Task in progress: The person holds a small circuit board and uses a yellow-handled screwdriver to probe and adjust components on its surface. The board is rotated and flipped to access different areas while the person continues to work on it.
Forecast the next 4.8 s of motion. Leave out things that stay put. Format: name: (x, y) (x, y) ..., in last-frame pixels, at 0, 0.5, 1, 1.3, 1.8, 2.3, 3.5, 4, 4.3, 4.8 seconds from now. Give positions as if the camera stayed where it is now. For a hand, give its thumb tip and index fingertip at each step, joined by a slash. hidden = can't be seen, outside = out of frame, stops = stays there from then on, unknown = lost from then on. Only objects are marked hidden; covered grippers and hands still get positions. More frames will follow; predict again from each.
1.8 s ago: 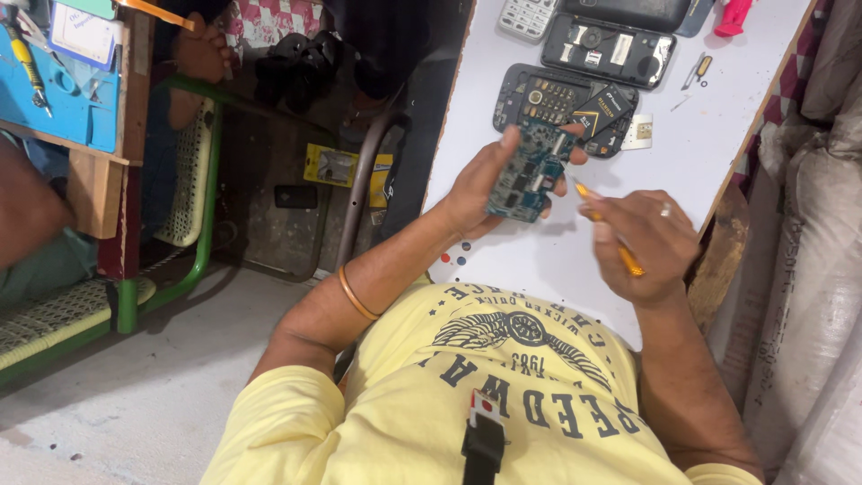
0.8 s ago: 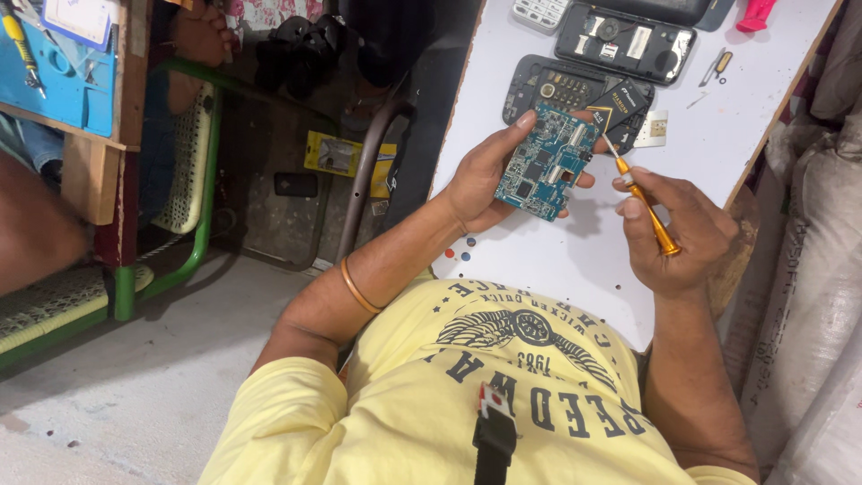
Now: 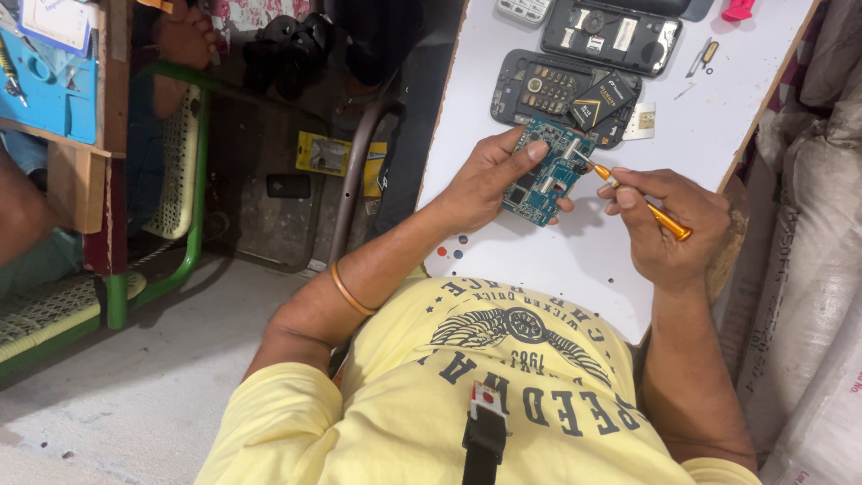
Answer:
small blue-green circuit board: (545, 171) (539, 166) (538, 154) (544, 155) (539, 151) (537, 150) (541, 149) (547, 152) (552, 158) (550, 162)
yellow-handled screwdriver: (638, 201) (628, 193) (634, 208) (620, 209) (604, 209) (600, 211) (598, 210) (621, 212) (638, 195) (636, 197)
left hand: (539, 146)/(569, 141) (531, 135)/(559, 141) (521, 122)/(562, 125) (538, 134)/(568, 128) (530, 128)/(564, 117) (529, 129)/(560, 121) (535, 127)/(563, 117) (539, 130)/(566, 120) (547, 139)/(574, 133) (550, 141)/(572, 144)
right hand: (623, 186)/(620, 174) (615, 189)/(610, 169) (621, 194)/(615, 179) (606, 195)/(602, 185) (582, 210)/(583, 191) (579, 210)/(579, 192) (577, 207)/(578, 192) (603, 200)/(600, 187) (627, 188)/(621, 172) (620, 188)/(617, 174)

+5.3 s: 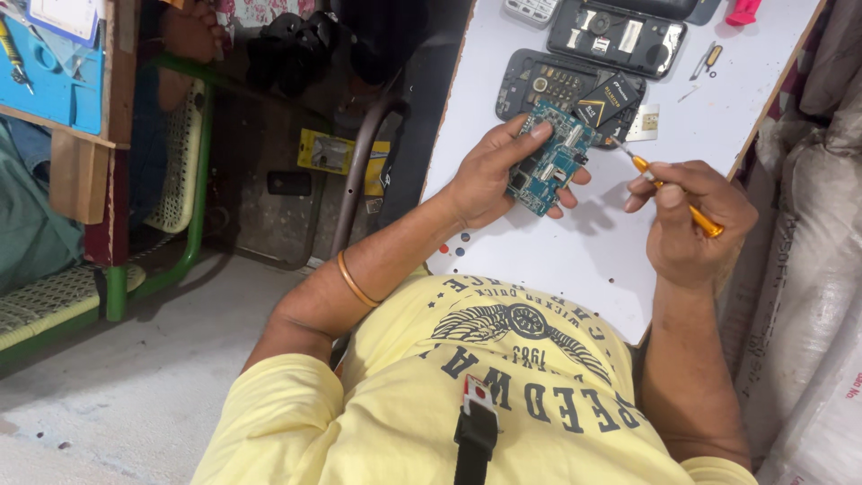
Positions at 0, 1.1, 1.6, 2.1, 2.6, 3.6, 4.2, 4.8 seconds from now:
small blue-green circuit board: (550, 158) (570, 184) (562, 171) (560, 170) (559, 169) (577, 180) (586, 180) (577, 171)
yellow-handled screwdriver: (669, 191) (644, 167) (654, 173) (637, 176) (632, 180) (637, 192) (656, 180) (647, 183)
left hand: (540, 125)/(571, 132) (579, 186)/(597, 175) (566, 169)/(582, 137) (564, 163)/(579, 132) (563, 162)/(580, 129) (576, 184)/(593, 166) (578, 217)/(591, 155) (566, 171)/(589, 171)
right hand: (671, 189)/(657, 175) (619, 170)/(619, 159) (617, 172)/(625, 165) (597, 186)/(610, 170) (597, 191)/(608, 174) (611, 198)/(617, 191) (628, 186)/(627, 176) (625, 187)/(623, 184)

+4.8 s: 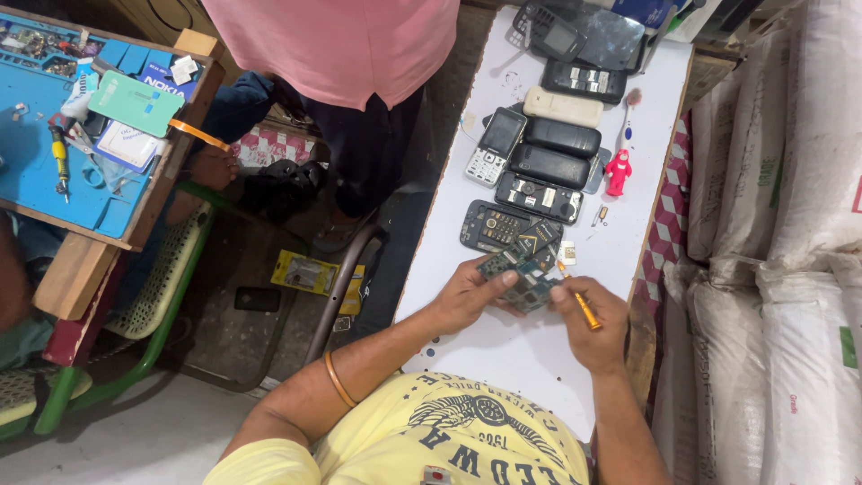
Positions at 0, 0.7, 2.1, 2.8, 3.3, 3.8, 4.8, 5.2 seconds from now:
small blue-green circuit board: (521, 278) (526, 272) (520, 265) (513, 269) (514, 272) (523, 286) (533, 298) (530, 300)
left hand: (512, 276)/(530, 277) (508, 269)/(524, 256) (490, 274)/(508, 214) (488, 263)/(510, 218) (506, 288)/(513, 225) (533, 323)/(527, 255) (517, 302)/(525, 279) (517, 301)/(521, 283)
right hand: (559, 291)/(557, 289) (560, 292)/(562, 284) (543, 302)/(546, 297) (531, 307)/(541, 300) (524, 312)/(540, 297) (535, 318)/(549, 298) (554, 304)/(563, 294) (551, 304)/(558, 296)

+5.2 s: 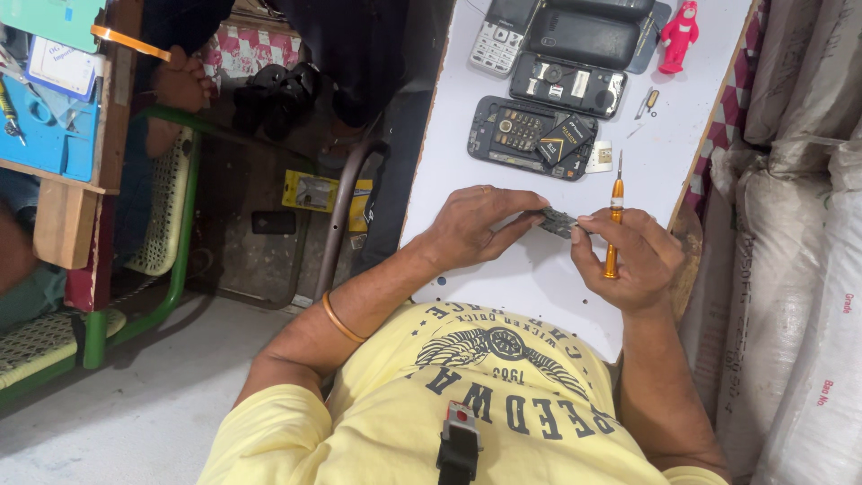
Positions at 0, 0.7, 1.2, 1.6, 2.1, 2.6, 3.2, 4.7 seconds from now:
small blue-green circuit board: (552, 221) (553, 224) (551, 228) (562, 228) (567, 227) (563, 230) (560, 230) (554, 238)
yellow-handled screwdriver: (616, 220) (605, 220) (594, 221) (601, 215) (614, 207) (614, 205) (618, 196) (599, 204)
left hand: (537, 223)/(541, 202) (534, 225)/(543, 208) (532, 229)/(544, 215) (537, 229)/(553, 201) (545, 261)/(562, 182) (537, 269)/(560, 185) (540, 272)/(557, 192) (536, 278)/(561, 200)
right hand: (578, 225)/(588, 215) (580, 227)/(580, 210) (577, 233)/(565, 218) (567, 229)/(578, 201) (576, 225)/(588, 200) (575, 225)/(591, 197) (586, 220)/(597, 193) (573, 225)/(578, 193)

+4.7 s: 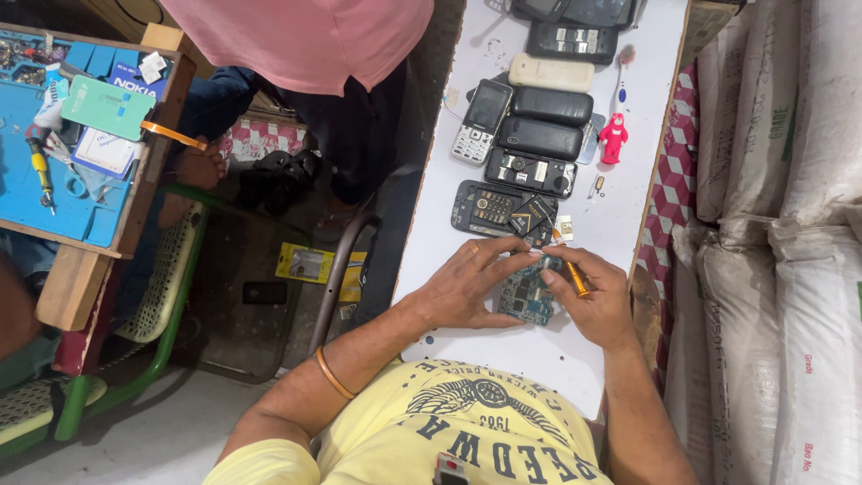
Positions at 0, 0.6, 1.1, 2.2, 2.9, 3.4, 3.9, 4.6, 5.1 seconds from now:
left hand: (517, 327)/(532, 255) (521, 326)/(531, 245) (519, 324)/(531, 247) (519, 329)/(525, 244) (518, 331)/(530, 258) (518, 317)/(521, 233) (518, 322)/(530, 250) stops
right hand: (546, 278)/(548, 250) (550, 273)/(552, 247) (549, 275)/(551, 248) (554, 274)/(556, 248) (556, 278)/(557, 260) (564, 270)/(568, 254) (558, 274)/(559, 259) (557, 281)/(560, 261) (556, 282)/(557, 261)

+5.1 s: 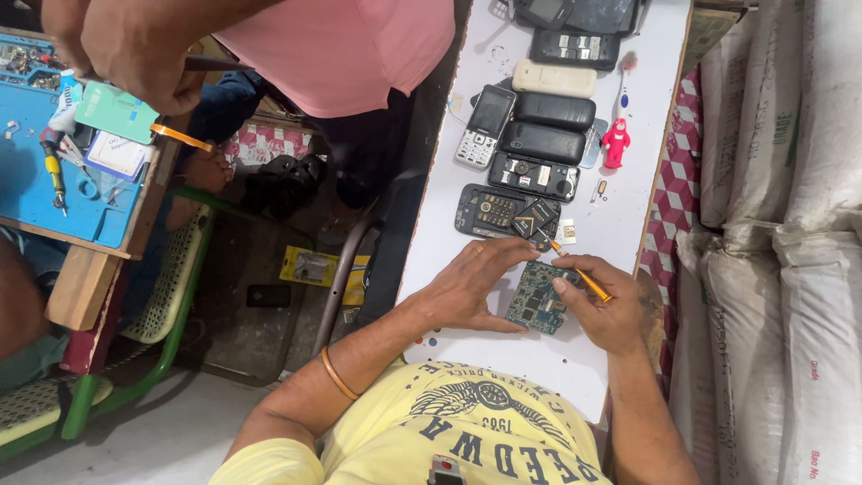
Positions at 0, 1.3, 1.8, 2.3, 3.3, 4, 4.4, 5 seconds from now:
left hand: (522, 336)/(533, 253) (520, 337)/(534, 263) (517, 336)/(532, 262) (516, 330)/(525, 250) (514, 342)/(532, 261) (514, 348)/(533, 265) stops

